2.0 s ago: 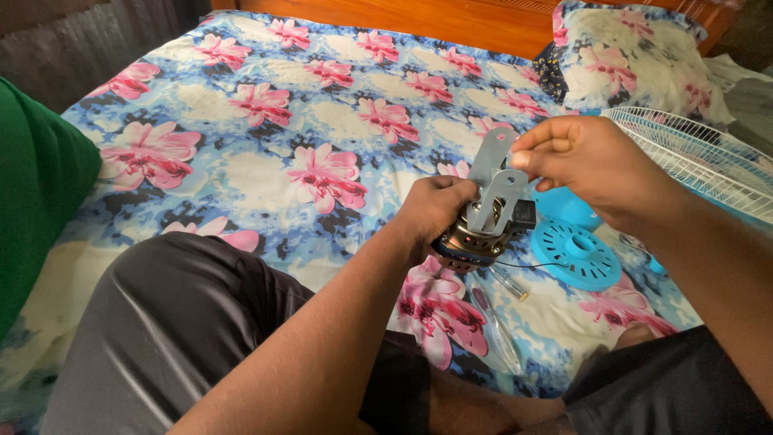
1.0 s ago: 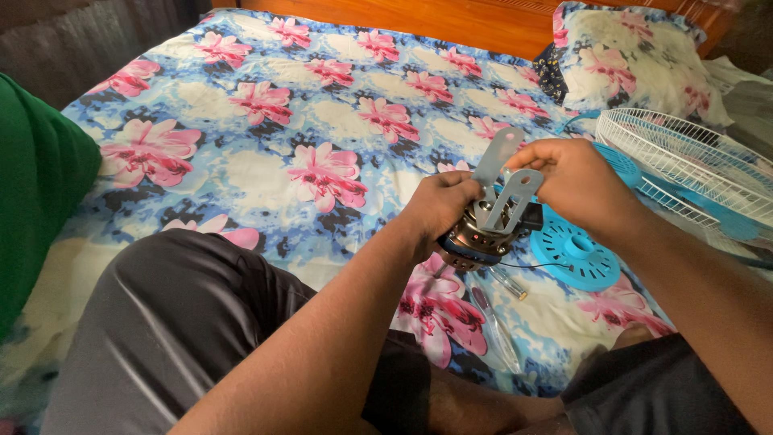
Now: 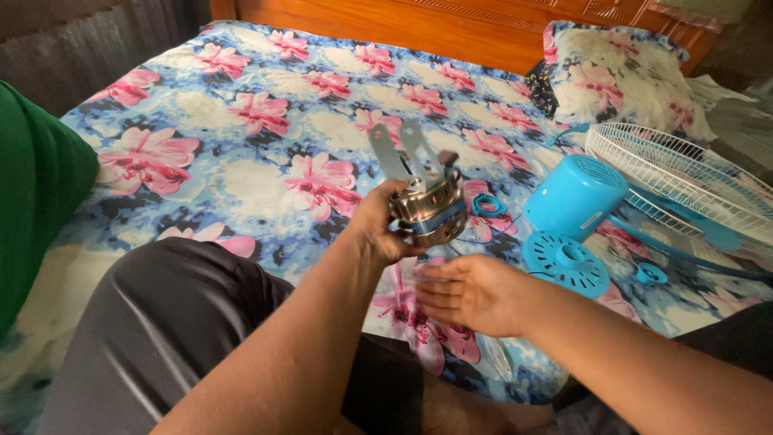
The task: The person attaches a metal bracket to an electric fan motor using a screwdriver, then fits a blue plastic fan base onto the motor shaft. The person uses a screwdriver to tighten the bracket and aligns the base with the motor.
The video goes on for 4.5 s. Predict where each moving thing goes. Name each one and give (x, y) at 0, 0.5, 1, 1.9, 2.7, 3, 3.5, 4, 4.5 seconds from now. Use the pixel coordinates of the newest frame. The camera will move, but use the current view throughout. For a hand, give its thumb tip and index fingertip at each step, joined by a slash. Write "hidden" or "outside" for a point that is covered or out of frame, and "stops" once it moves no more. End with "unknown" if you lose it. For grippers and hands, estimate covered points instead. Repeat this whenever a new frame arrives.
fan motor with metal bracket: (426, 201) (443, 170) (421, 148) (347, 125) (460, 232) (458, 232) (455, 233) (458, 236) (457, 241)
left hand: (405, 182)/(422, 193) (411, 175)/(434, 168) (394, 160)/(420, 138) (311, 111)/(353, 101) (451, 201)/(454, 200) (454, 197)/(459, 199) (454, 200)/(466, 194) (467, 203)/(472, 197) (469, 206)/(463, 194)
right hand: (441, 270)/(424, 274) (456, 240)/(436, 243) (452, 221)/(418, 226) (333, 252)/(332, 245) (531, 171)/(522, 163) (483, 194)/(469, 176) (480, 189)/(473, 179) (479, 196)/(471, 182) (481, 204)/(472, 189)

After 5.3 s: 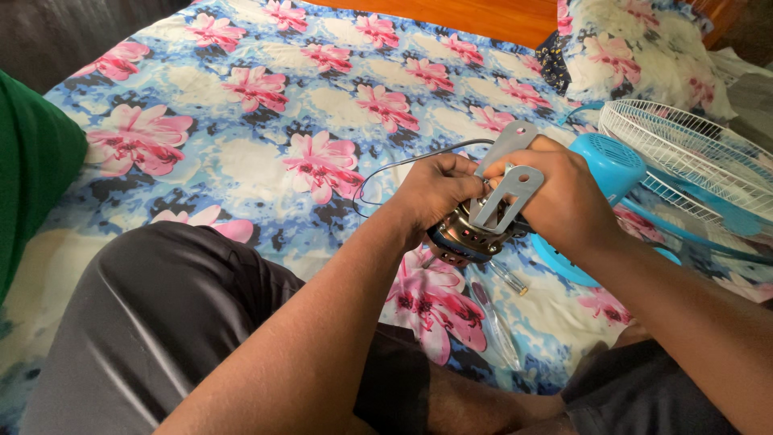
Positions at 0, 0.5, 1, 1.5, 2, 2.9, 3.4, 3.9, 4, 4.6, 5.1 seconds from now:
fan motor with metal bracket: (471, 224) (475, 222) (482, 220) (480, 221) (480, 220) (473, 208) (466, 213) stops
clear-handled screwdriver with brass cap: (505, 275) (505, 275) (505, 275) (505, 275) (505, 275) (546, 169) (571, 103) (552, 116) (552, 117) (551, 115) (514, 105)
left hand: (486, 188)/(484, 180) (496, 182)/(487, 180) (487, 181)/(486, 177) (487, 180)/(484, 177) (489, 180)/(486, 176) (467, 170)/(472, 164) (464, 170)/(469, 167) (465, 174)/(468, 171) (466, 174)/(470, 169) stops
right hand: (501, 185)/(492, 173) (496, 181)/(496, 173) (498, 183)/(500, 175) (498, 184)/(507, 179) (494, 182)/(497, 173) (521, 281)/(532, 278) (593, 97)/(587, 93) (567, 112)/(564, 104) (567, 113)/(564, 106) (566, 112)/(561, 104) (518, 85)/(518, 73)

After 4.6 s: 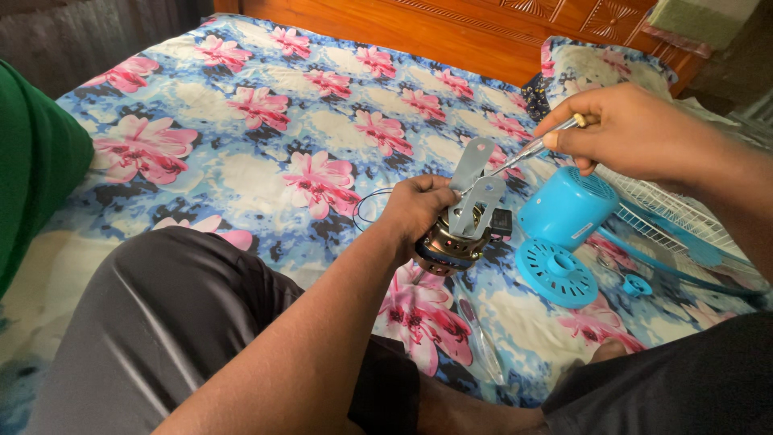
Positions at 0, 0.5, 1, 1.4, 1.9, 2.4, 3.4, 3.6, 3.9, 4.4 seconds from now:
clear-handled screwdriver with brass cap: (531, 147) (499, 137) (500, 137) (492, 139) (496, 146) (497, 145) (518, 153) (507, 165) (508, 154) (509, 163)
right hand: (544, 144)/(541, 137) (503, 119)/(503, 109) (493, 114)/(506, 107) (500, 130)/(501, 115) (502, 131)/(529, 129) (506, 138)/(527, 129) (503, 132)/(527, 141) (515, 165)/(525, 159) (524, 153)/(532, 144) (522, 160)/(530, 154)

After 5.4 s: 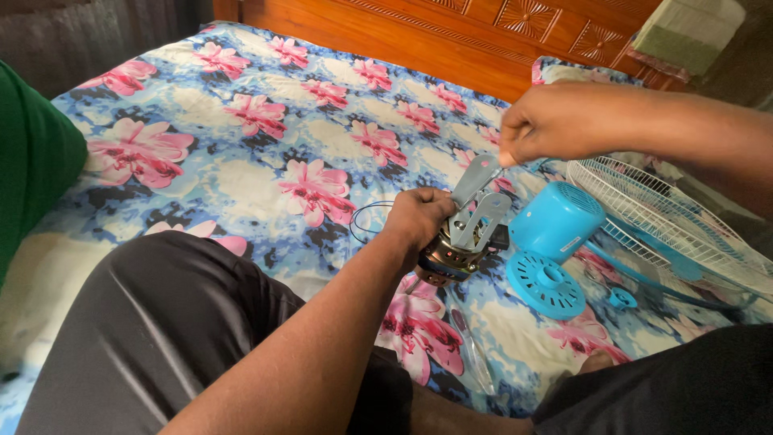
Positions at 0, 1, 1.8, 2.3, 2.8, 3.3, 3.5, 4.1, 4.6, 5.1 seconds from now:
clear-handled screwdriver with brass cap: (496, 173) (499, 176) (508, 178) (505, 174) (513, 172) (502, 183) (512, 182) (502, 183) (507, 184) (516, 178)
left hand: (455, 206)/(457, 207) (455, 203)/(457, 205) (459, 208)/(464, 212) (455, 206)/(462, 210) (459, 207)/(462, 212) (462, 207)/(466, 213) (468, 211)/(471, 214) (450, 199)/(455, 205) stops
right hand: (501, 166)/(514, 155) (514, 166)/(530, 154) (516, 172)/(538, 164) (505, 172)/(511, 154) (514, 139)/(523, 153) (499, 175)/(512, 151) (518, 172)/(528, 161) (508, 179)/(533, 179) (513, 188)/(530, 178) (520, 190)/(529, 174)

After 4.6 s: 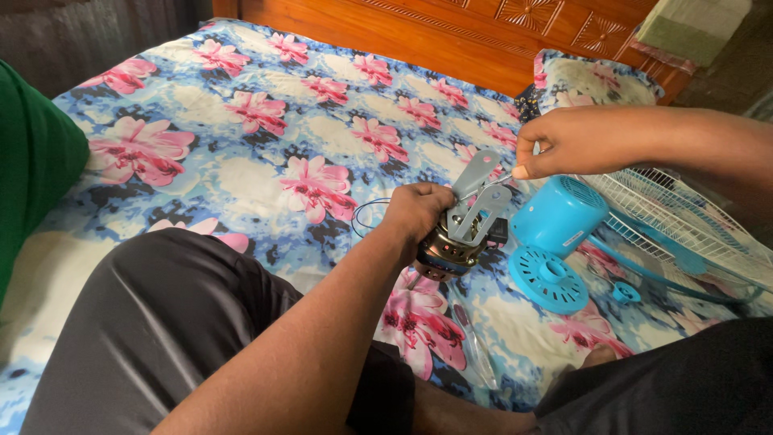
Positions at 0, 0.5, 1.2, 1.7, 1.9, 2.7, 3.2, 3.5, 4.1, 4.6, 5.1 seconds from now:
fan motor with metal bracket: (453, 240) (454, 240) (454, 241) (454, 240) (456, 239) (454, 240) (442, 232) stops
clear-handled screwdriver with brass cap: (506, 176) (515, 170) (517, 171) (494, 166) (498, 156) (501, 169) (529, 175) (507, 170) (492, 165) (474, 171) (481, 169)
left hand: (452, 200)/(455, 203) (450, 199)/(454, 204) (452, 198)/(457, 204) (454, 199)/(458, 204) (455, 197)/(460, 201) (452, 199)/(457, 204) (431, 186)/(440, 190) (428, 188)/(434, 191) stops
right hand: (512, 180)/(530, 170) (519, 182)/(528, 167) (523, 185)/(522, 162) (494, 153)/(513, 147) (499, 165)/(505, 145) (509, 161)/(538, 159) (542, 176)/(540, 161) (514, 174)/(511, 157) (508, 170)/(496, 153) (475, 163)/(494, 152) (477, 158)/(516, 147)

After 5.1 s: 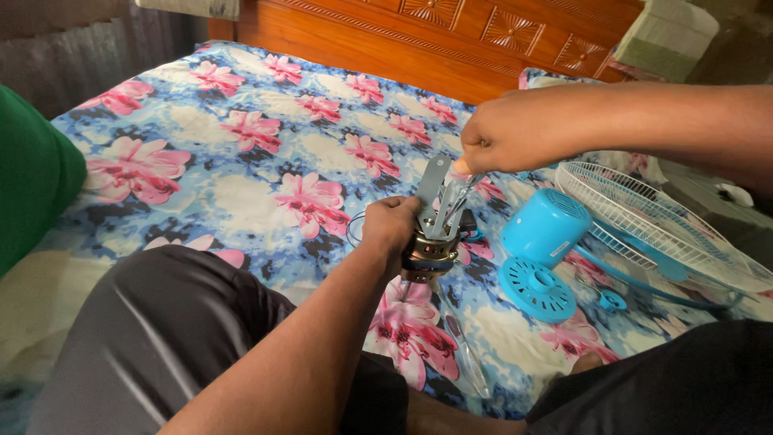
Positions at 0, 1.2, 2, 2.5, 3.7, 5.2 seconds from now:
fan motor with metal bracket: (431, 244) (432, 218) (435, 216) (433, 217) (436, 222) (406, 186)
clear-handled screwdriver with brass cap: (467, 186) (496, 279) (497, 282) (501, 294) (492, 294) (469, 255)
left hand: (422, 199)/(425, 206) (442, 220)/(397, 200) (447, 223)/(397, 191) (446, 223)/(402, 199) (451, 230)/(406, 203) (423, 193)/(379, 167)
right hand: (464, 175)/(500, 166) (505, 292)/(510, 290) (509, 290)/(507, 285) (512, 286)/(503, 310) (499, 303)/(501, 306) (473, 247)/(462, 263)

